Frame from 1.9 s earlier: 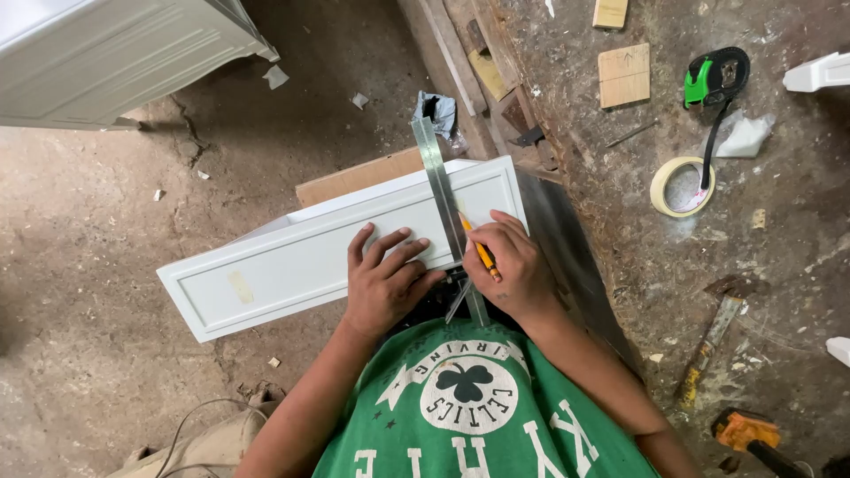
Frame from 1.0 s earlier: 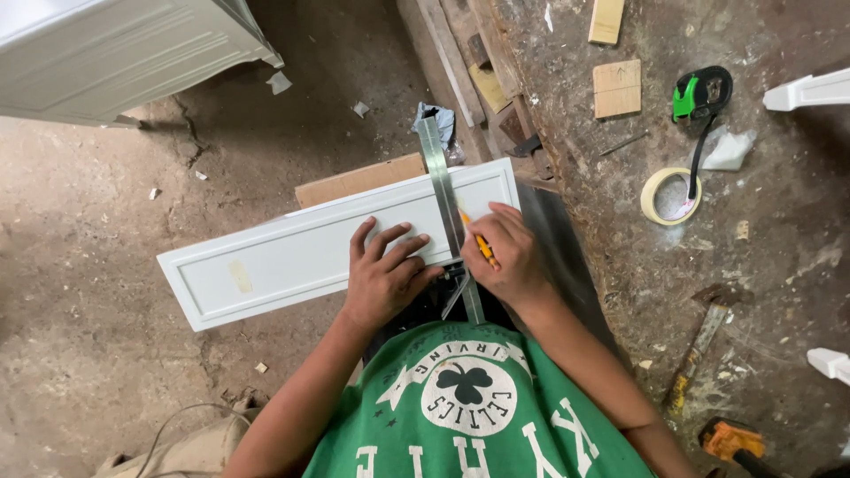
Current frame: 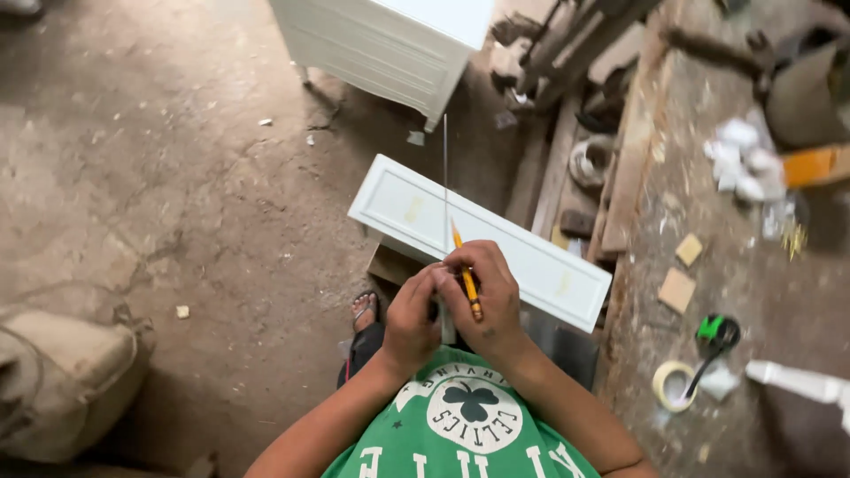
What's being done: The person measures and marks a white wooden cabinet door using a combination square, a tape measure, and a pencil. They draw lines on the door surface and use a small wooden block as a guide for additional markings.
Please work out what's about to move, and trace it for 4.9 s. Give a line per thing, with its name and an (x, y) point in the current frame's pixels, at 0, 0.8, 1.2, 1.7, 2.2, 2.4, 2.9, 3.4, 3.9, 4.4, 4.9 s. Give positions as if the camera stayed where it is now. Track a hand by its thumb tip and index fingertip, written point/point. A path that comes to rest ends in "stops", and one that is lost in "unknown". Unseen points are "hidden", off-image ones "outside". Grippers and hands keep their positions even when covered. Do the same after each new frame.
metal combination square: (445, 239) (404, 247) (412, 241) (425, 245) (435, 249) (428, 247) (414, 242) (402, 238) stops
yellow pencil: (466, 272) (466, 158) (468, 163) (479, 152) (487, 150) (483, 159) (423, 177) (414, 191) (411, 198) (414, 190) (551, 129)
left hand: (448, 288)/(443, 266) (429, 265)/(428, 267) (426, 257)/(432, 272) (445, 273)/(450, 280) (454, 292)/(458, 295) (448, 276)/(453, 278) (431, 258)/(443, 267) (423, 242)/(435, 252) (420, 242)/(435, 252) (424, 245)/(435, 253) (429, 251)/(429, 250)
right hand: (440, 269)/(449, 260) (448, 156)/(455, 145) (452, 163)/(455, 160) (470, 149)/(472, 146) (487, 142)/(481, 143) (479, 152)/(472, 154) (405, 188)/(410, 186) (399, 200)/(399, 196) (396, 209)/(403, 207) (399, 201)/(404, 201) (544, 120)/(528, 135)

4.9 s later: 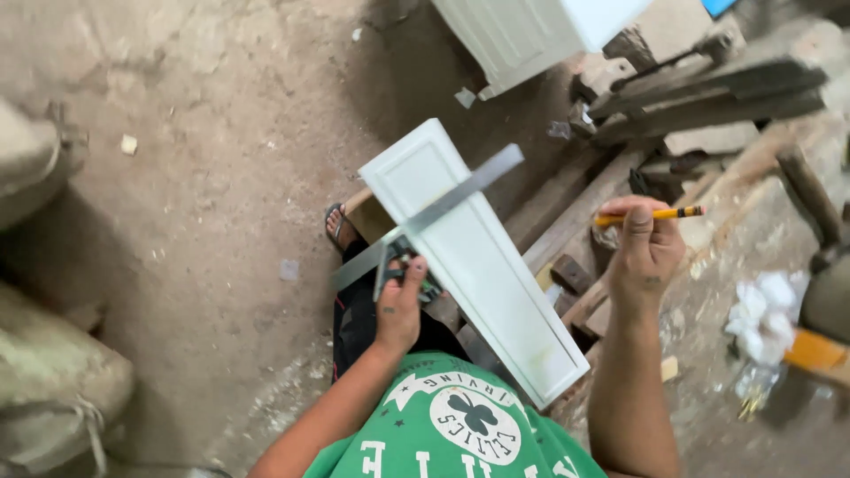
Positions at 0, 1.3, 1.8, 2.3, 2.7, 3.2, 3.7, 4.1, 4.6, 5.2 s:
metal combination square: (414, 228) (562, 224) (564, 230) (566, 231) (566, 231) (571, 233) (571, 234) (573, 233) (574, 237) (580, 244)
yellow pencil: (648, 215) (570, 374) (582, 368) (557, 379) (569, 376) (573, 383) (572, 373) (601, 381) (578, 384) (569, 382)
left hand: (432, 263)/(432, 259) (565, 247)/(559, 259) (571, 253)/(564, 267) (568, 253)/(563, 269) (571, 254)/(564, 268) (576, 257)/(568, 270) (574, 258)/(566, 271) (573, 255)/(562, 268) (576, 260)/(564, 271) (581, 267)/(570, 279)
right hand: (650, 202)/(616, 204) (549, 365)/(553, 363) (565, 355)/(567, 357) (536, 368)/(541, 371) (545, 363)/(551, 365) (551, 364)/(557, 364) (555, 359)/(558, 362) (584, 367)/(583, 371) (563, 368)/(570, 369) (556, 369)/(562, 368)

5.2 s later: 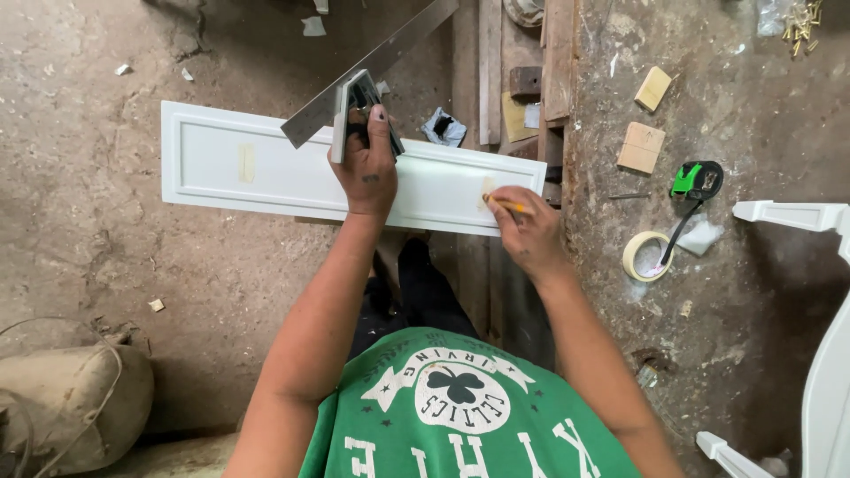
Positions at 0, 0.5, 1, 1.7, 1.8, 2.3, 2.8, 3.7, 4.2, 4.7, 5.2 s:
metal combination square: (356, 86) (365, 83) (363, 82) (364, 82) (365, 80) (367, 81) (369, 77) (343, 61) (357, 70) (604, 84) (671, 45)
yellow pencil: (510, 204) (513, 198) (509, 196) (509, 191) (511, 193) (507, 207) (554, 172) (567, 219) (640, 204) (708, 190) (715, 223)
green and black tape measure: (697, 181) (697, 181) (697, 181) (697, 181) (697, 181) (697, 181) (697, 181) (697, 181) (697, 181) (703, 188) (672, 209)
left hand: (378, 106)/(391, 124) (382, 108)/(394, 124) (382, 107)/(394, 124) (383, 108)/(393, 124) (383, 107)/(393, 123) (383, 108)/(387, 123) (383, 106)/(390, 128) (337, 115)/(341, 121) (357, 111)/(354, 118) (551, 126)/(562, 100) (622, 98)/(639, 65)
right hand: (489, 203)/(493, 199) (492, 196)/(492, 192) (487, 194)/(492, 192) (487, 189)/(490, 187) (488, 193)/(489, 190) (487, 207)/(491, 203) (528, 161)/(528, 159) (547, 207)/(546, 211) (631, 174)/(625, 172) (689, 183)/(742, 179) (727, 197)/(697, 199)

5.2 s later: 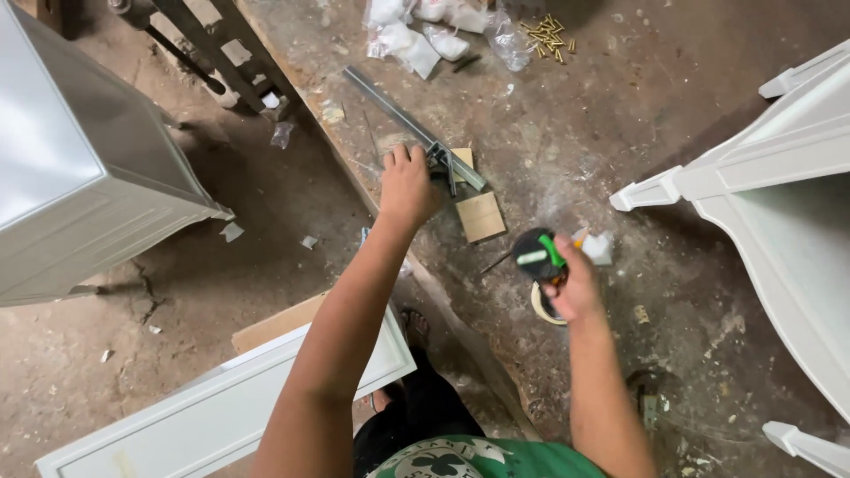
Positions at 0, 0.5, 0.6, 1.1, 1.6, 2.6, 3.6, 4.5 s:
metal combination square: (428, 143) (430, 169) stops
yellow pencil: (568, 258) outside outside (442, 308) (430, 325) (401, 357) (389, 364) (387, 364)
green and black tape measure: (538, 254) outside outside (209, 426) (199, 438) stops
left hand: (431, 193)/(419, 167) outside/(412, 419) outside/(383, 439) (237, 426)/(221, 405) (218, 427)/(214, 425) (210, 421)/(210, 422) stops
right hand: (558, 233)/(543, 242) outside/(386, 472) outside/(375, 470) (403, 315)/(414, 309) (426, 317)/(416, 297) (384, 359)/(381, 353) (370, 362)/(381, 359) (369, 362)/(376, 360)

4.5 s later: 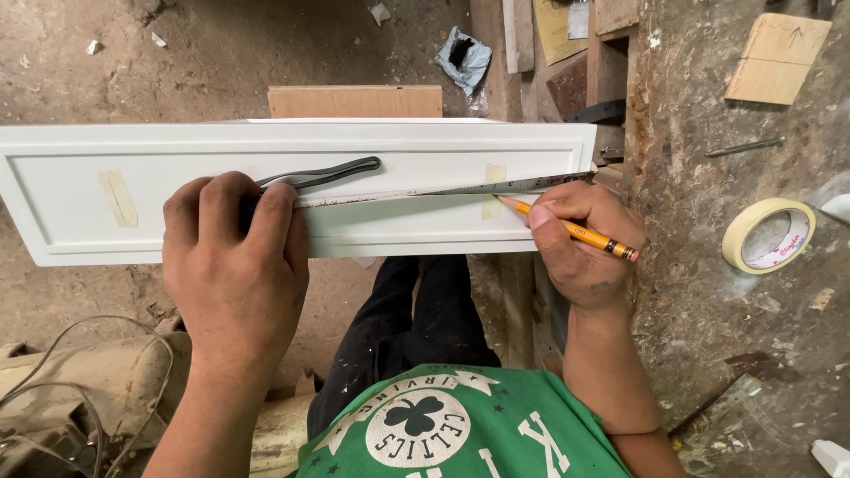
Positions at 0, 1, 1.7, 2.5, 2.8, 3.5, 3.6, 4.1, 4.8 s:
metal combination square: outside outside outside (462, 234) (458, 240) (467, 249) (467, 248) (476, 231) (475, 221)
yellow pencil: (568, 227) (843, 363) (815, 366) (503, 340) (497, 339) (502, 345) (502, 343) (507, 329) (508, 329)
green and black tape measure: (247, 210) (620, 126) outside stops
left hand: (279, 191)/(281, 191) (667, 179)/outside outside (396, 283)/(414, 257) (401, 284)/(419, 258) (425, 283)/(415, 279) (429, 284)/(417, 275) (436, 266)/(420, 258) (436, 258)/(414, 260)
right hand: (540, 212)/(546, 212) outside/(834, 319) (821, 342)/(794, 323) (464, 347)/(476, 318) (463, 313)/(464, 301) (469, 323)/(470, 312) (467, 322)/(467, 312) (478, 308)/(471, 307) (474, 308)/(469, 310)

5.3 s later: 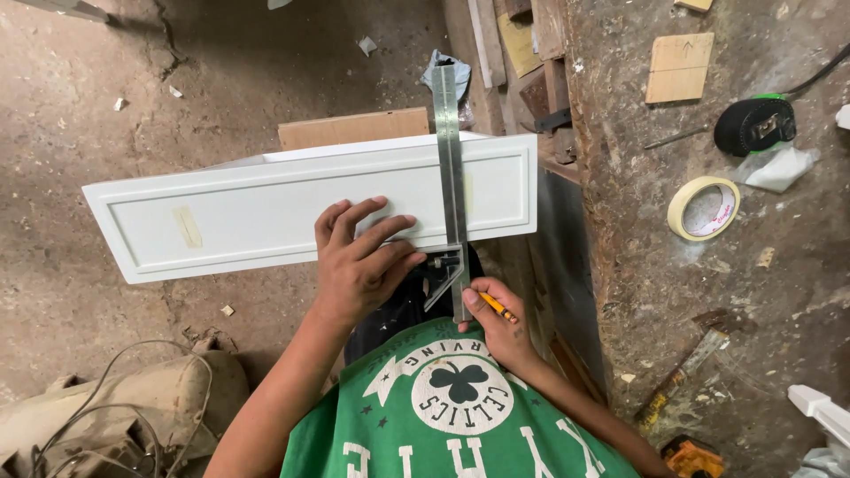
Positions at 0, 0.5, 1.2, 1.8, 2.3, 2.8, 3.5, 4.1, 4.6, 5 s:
metal combination square: (453, 219) (455, 218) (456, 218) (454, 219) (454, 217) (454, 218) (452, 217) (451, 220) (451, 227) (462, 252)
yellow pencil: (495, 305) (496, 305) (524, 275) (495, 246) (493, 243) (487, 248) (489, 230) (489, 237) (559, 292) hidden
left hand: (426, 248)/(409, 250) (427, 247)/(412, 248) (426, 248)/(411, 250) (425, 249)/(410, 250) (425, 248)/(410, 250) (424, 248)/(409, 250) (424, 248)/(409, 250) (423, 248)/(408, 249) (423, 256)/(408, 257) (435, 299)/(426, 296)
right hand: (468, 291)/(468, 294) (469, 289)/(467, 292) (510, 268)/(522, 252) (481, 236)/(484, 233) (481, 237)/(481, 232) (473, 241)/(474, 237) (476, 225)/(475, 221) (476, 231)/(474, 227) (549, 278)/(536, 275) (473, 322)/(469, 332)

